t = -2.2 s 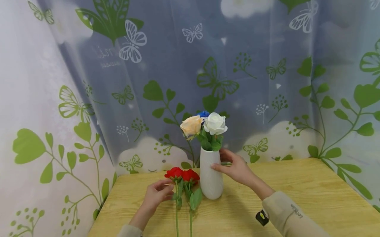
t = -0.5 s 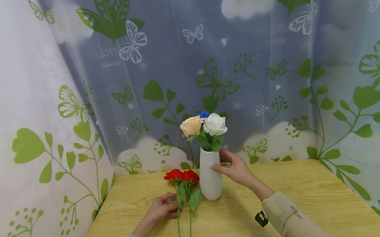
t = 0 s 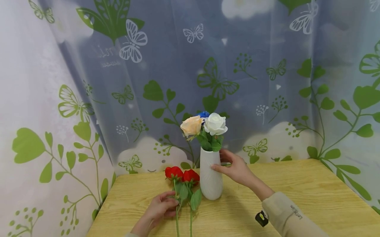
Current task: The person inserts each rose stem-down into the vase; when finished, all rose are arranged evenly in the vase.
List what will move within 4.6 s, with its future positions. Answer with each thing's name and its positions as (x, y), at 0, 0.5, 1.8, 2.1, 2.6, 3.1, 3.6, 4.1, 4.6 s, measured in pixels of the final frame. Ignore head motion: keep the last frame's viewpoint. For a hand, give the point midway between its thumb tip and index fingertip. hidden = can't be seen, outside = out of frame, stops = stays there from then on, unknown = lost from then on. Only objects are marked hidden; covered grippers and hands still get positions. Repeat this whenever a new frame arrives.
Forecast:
red rose with green stem: (174, 174) (166, 167) (111, 141) (103, 137) (99, 130) (109, 118) (127, 107) (142, 104) (162, 108)
left hand: (178, 193) (174, 185) (145, 145) (142, 139) (142, 133) (155, 129) (170, 127) (179, 127) (193, 131)

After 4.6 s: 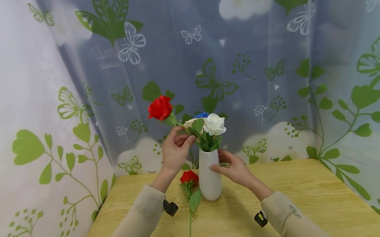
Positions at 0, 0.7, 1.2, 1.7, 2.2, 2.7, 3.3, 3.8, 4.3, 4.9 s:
red rose with green stem: (161, 109) (167, 108) (171, 111) (178, 117) (183, 121) (185, 119) (188, 121) (187, 120) (190, 125) (189, 125)
left hand: (191, 132) (195, 133) (196, 135) (198, 139) (200, 142) (198, 136) (200, 138) (199, 138) (201, 142) (192, 158)

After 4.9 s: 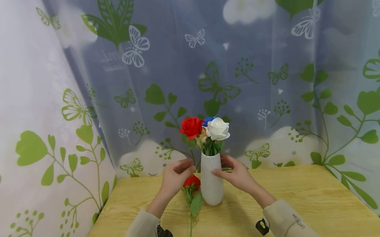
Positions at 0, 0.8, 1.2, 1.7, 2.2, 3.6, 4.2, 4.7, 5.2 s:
red rose with green stem: (192, 182) (192, 182) (192, 182) (191, 183) (168, 162) (97, 143) (97, 134) (110, 128) (121, 123)
left hand: (194, 162) (188, 202) (192, 207) (195, 210) (187, 191) (149, 142) (154, 137) (166, 137) (173, 137)

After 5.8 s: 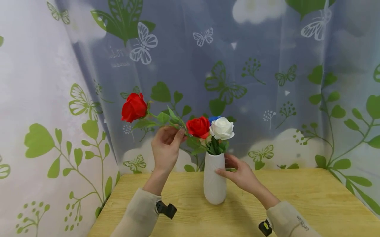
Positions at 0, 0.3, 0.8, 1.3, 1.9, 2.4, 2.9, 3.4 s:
red rose with green stem: (135, 109) (131, 119) (144, 108) (171, 115) (182, 114) (184, 114) (180, 113) hidden
left hand: (182, 131) (181, 134) (188, 134) (203, 143) (208, 142) (209, 140) (203, 137) unknown

